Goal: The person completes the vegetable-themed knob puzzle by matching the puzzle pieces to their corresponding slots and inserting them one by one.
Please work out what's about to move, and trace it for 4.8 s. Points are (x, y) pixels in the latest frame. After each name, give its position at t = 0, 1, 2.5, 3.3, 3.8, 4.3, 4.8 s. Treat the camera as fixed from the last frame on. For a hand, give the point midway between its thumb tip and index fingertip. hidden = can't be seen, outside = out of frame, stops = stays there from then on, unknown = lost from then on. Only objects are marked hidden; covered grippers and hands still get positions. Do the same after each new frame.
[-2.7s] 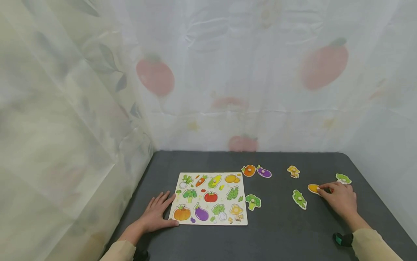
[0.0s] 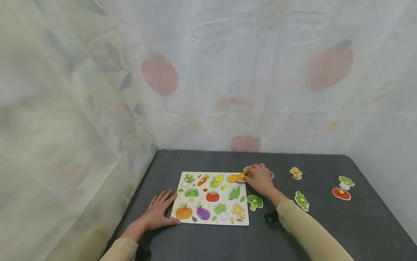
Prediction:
yellow-orange potato puzzle piece: (242, 177) (234, 179) stops
right hand: (240, 178) (231, 179) (230, 179) (243, 178) (248, 195) (251, 202) (250, 203)

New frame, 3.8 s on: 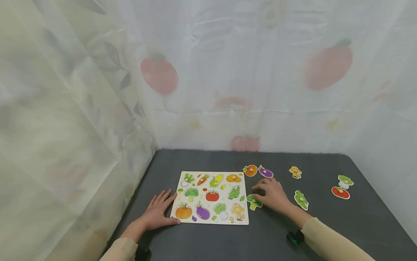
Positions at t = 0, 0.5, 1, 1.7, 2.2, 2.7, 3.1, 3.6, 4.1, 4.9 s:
green broccoli puzzle piece: (254, 202) (254, 201) (254, 201) (255, 200) (254, 200) (254, 200) (254, 200) (255, 200) (248, 187) (205, 192)
right hand: (248, 194) (250, 202) (250, 203) (251, 201) (252, 201) (252, 201) (252, 201) (252, 201) (245, 188) (200, 192)

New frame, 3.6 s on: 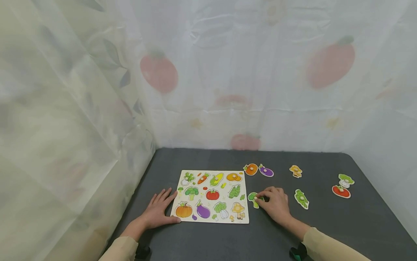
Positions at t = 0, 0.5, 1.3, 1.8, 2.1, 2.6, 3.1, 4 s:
green broccoli puzzle piece: (255, 199) (248, 186) (205, 191) (193, 192) stops
right hand: (252, 200) (245, 187) (201, 191) (190, 192) (188, 192) stops

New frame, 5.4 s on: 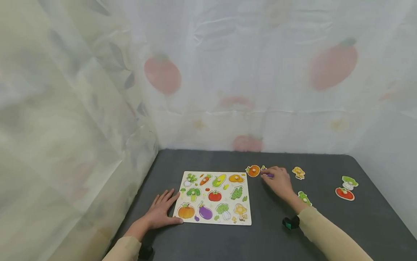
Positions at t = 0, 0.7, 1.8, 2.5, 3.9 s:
red tomato puzzle piece: (345, 194) (345, 194) (344, 193) (344, 193) (288, 178)
right hand: (259, 175) (336, 186) (347, 193) (347, 193) (286, 180)

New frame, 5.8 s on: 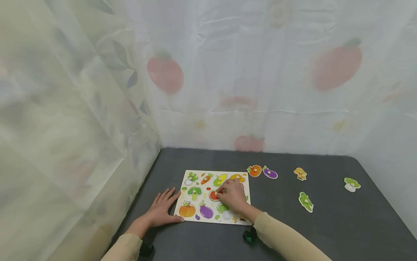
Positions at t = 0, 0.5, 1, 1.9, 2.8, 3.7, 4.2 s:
right hand: (211, 196) (210, 196) (210, 196) (211, 196) (250, 176) (299, 200) (303, 203)

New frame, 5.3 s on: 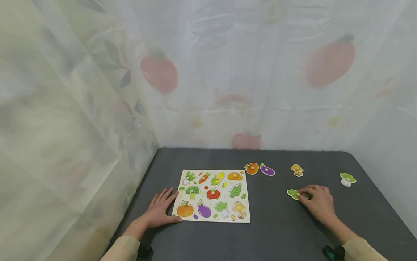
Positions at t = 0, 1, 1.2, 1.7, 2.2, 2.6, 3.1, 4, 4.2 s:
green pea pod puzzle piece: (296, 195) (292, 194) (292, 195) (291, 194) (269, 188) (253, 188) (241, 191) (235, 191) (235, 191)
right hand: (295, 197) (291, 196) (290, 196) (288, 195) (268, 189) (250, 189) (239, 191) (232, 192) (232, 192)

